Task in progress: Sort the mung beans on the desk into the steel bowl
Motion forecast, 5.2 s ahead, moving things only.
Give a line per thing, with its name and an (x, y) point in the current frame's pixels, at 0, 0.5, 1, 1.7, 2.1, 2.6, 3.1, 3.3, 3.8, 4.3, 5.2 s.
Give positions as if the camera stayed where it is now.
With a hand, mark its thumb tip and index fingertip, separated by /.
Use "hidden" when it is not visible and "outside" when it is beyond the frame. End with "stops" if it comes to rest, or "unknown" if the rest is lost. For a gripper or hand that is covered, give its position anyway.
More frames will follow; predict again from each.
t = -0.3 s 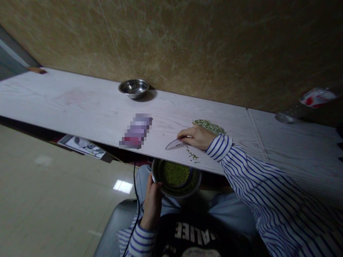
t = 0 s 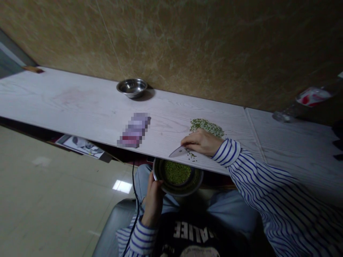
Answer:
steel bowl with mung beans: (178, 175) (181, 175) (183, 175) (183, 176) (183, 175) (183, 176) (184, 178) (185, 179) (185, 189) (189, 188) (194, 183)
clear plastic protractor: (179, 151) (186, 142) (188, 142) (188, 142) (194, 143) (192, 145) (188, 156) (188, 159) (200, 156) (236, 154) (208, 139)
left hand: (162, 179)/(160, 165) (165, 179)/(163, 164) (166, 180)/(164, 165) (167, 179)/(164, 164) (167, 179)/(165, 164) (167, 181)/(165, 165) (167, 182)/(165, 167) (169, 182)/(166, 167) (167, 192)/(167, 176) (172, 189)/(170, 174) unknown
right hand: (185, 146)/(180, 147) (193, 140)/(188, 138) (196, 141)/(190, 138) (195, 142)/(189, 137) (203, 144)/(197, 140) (200, 147)/(195, 142) (196, 155)/(190, 151) (196, 159)/(189, 154) (211, 157)/(206, 150) (242, 156)/(238, 149) (218, 140)/(212, 136)

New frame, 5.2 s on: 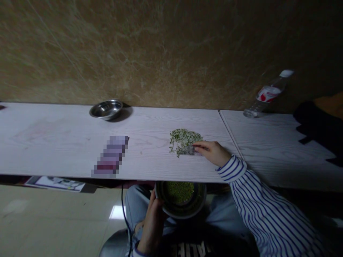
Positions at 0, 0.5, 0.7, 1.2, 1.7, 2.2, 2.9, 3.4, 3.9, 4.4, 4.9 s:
steel bowl with mung beans: (181, 199) (184, 195) (184, 196) (185, 196) (186, 196) stops
clear plastic protractor: (188, 149) (194, 139) (192, 143) (204, 142) (207, 151) (212, 155) (215, 162) (213, 167) (216, 163) (212, 163) (213, 163)
right hand: (196, 148)/(190, 145) (200, 138)/(195, 136) (199, 142)/(193, 140) (212, 144)/(208, 139) (214, 150)/(209, 146) (221, 156)/(215, 151) (223, 162)/(218, 158) (222, 168)/(217, 163) (225, 164)/(220, 158) (220, 164)/(215, 159) (221, 164)/(216, 158)

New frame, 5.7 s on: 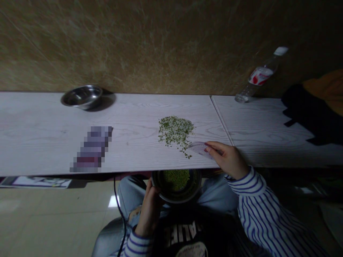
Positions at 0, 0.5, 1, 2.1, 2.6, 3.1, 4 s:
clear plastic protractor: (200, 148) (196, 149) (198, 148) (197, 142) (190, 146) (187, 148) (194, 147)
right hand: (207, 148)/(203, 144) (204, 148)/(199, 144) (206, 148)/(201, 144) (205, 143)/(201, 138) (198, 145)/(194, 141) (196, 145)/(190, 142) (202, 146)/(197, 142)

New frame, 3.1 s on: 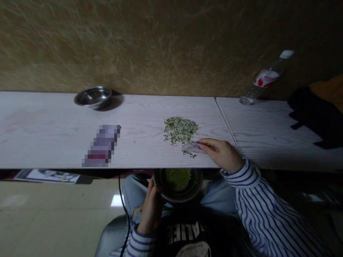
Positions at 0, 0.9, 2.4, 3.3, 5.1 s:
steel bowl with mung beans: (178, 183) (178, 182) (178, 184) (183, 186) (180, 191)
clear plastic protractor: (192, 147) (199, 147) (180, 150) (193, 153) (216, 154)
right hand: (201, 145)/(195, 142) (207, 146)/(202, 142) (185, 147)/(179, 144) (200, 151)/(194, 147) (220, 153)/(216, 148)

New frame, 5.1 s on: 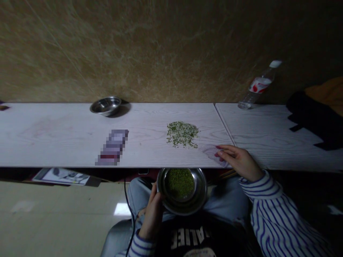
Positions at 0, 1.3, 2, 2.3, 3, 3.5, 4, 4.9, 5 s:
clear plastic protractor: (214, 153) (188, 137) (199, 121) (193, 126) (189, 131) (187, 135) (188, 138) (206, 146) (206, 144)
right hand: (217, 152)/(214, 148) (192, 134)/(188, 133) (201, 121)/(199, 118) (195, 125)/(194, 123) (189, 131)/(189, 129) (189, 135)/(187, 133) (192, 137)/(189, 135) (211, 144)/(208, 141) (211, 143)/(208, 141)

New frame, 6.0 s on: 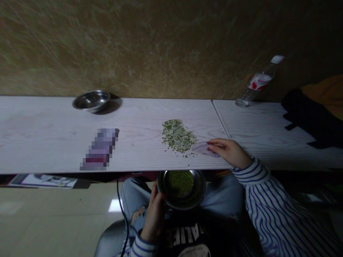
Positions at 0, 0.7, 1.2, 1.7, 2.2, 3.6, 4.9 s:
clear plastic protractor: (203, 148) (200, 153) (197, 152) (193, 153) (186, 149) (188, 160) (188, 163)
right hand: (208, 147)/(205, 145) (206, 151)/(203, 148) (203, 151)/(200, 148) (200, 151)/(195, 148) (193, 149)/(188, 145) (196, 160)/(193, 156) (196, 162)/(191, 159)

